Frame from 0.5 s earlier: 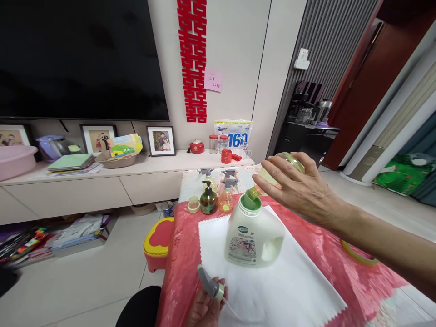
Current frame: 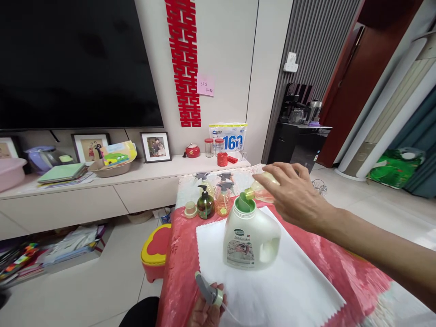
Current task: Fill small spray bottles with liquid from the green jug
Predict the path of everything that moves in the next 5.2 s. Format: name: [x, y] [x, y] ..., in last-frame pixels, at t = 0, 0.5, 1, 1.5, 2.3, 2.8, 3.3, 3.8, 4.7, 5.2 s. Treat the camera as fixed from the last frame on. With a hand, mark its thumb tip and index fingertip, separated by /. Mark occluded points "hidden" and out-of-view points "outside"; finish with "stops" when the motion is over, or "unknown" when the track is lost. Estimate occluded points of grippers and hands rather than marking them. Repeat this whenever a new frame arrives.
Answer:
clear yellow spray bottle: [266, 187] [304, 257] [284, 291] [276, 298] [264, 320] [263, 319] outside [260, 319] [210, 272] [216, 222]
grey trigger spray head with tube: [207, 289] [205, 288] [192, 282] [186, 284] [221, 297] [221, 299] [226, 305] [215, 292] [174, 261] [207, 204]
right hand: [279, 192]/[257, 178] [300, 271]/[290, 229] [298, 303]/[273, 270] [289, 312]/[266, 276] outside/[254, 283] outside/[257, 290] unknown

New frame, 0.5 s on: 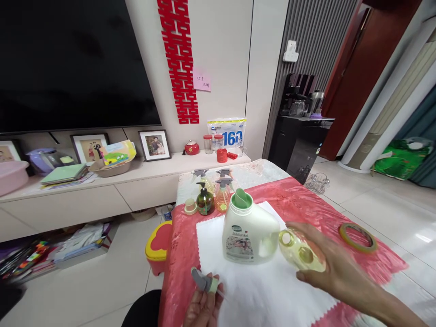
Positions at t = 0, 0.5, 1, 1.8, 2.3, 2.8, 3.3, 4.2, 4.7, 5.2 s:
clear yellow spray bottle: [302, 251] [282, 283] [274, 290] [261, 311] [260, 311] outside [257, 311] [207, 266] [214, 217] [214, 213]
grey trigger spray head with tube: [204, 281] [190, 276] [183, 278] [218, 290] [217, 292] [222, 299] [212, 286] [170, 256] [206, 200] [208, 191]
left hand: [214, 288]/[205, 274] [200, 282]/[194, 269] [195, 285]/[184, 266] [230, 302]/[224, 280] [230, 305]/[226, 283] [234, 323]/[234, 297] [224, 300]/[221, 280] [190, 266]/[181, 251] [213, 208]/[209, 201] [209, 217]/[205, 207]
right hand: [297, 264]/[288, 223] [296, 294]/[271, 263] [287, 304]/[263, 269] outside/[251, 276] outside/[253, 283] unknown

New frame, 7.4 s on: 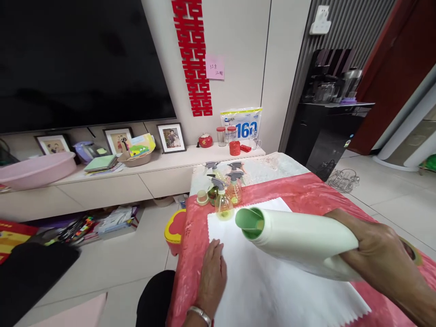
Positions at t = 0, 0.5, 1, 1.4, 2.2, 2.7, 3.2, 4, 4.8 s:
pale green detergent jug: [300, 240] [297, 226] [273, 211] [270, 211] [269, 209] [280, 210] [279, 215] stops
left hand: [219, 257]/[222, 244] [219, 257]/[223, 245] [220, 256]/[224, 245] [220, 257]/[223, 245] [220, 256]/[224, 245] [220, 256]/[224, 245] [220, 256]/[224, 246] [213, 283]/[219, 268] [231, 303]/[242, 326]
right hand: [338, 238]/[329, 237] [321, 223]/[320, 218] [293, 212]/[294, 209] [285, 207]/[288, 206] [284, 205]/[285, 205] [294, 205]/[295, 204] [297, 268]/[296, 254] [283, 292]/[280, 294] [291, 326]/outside

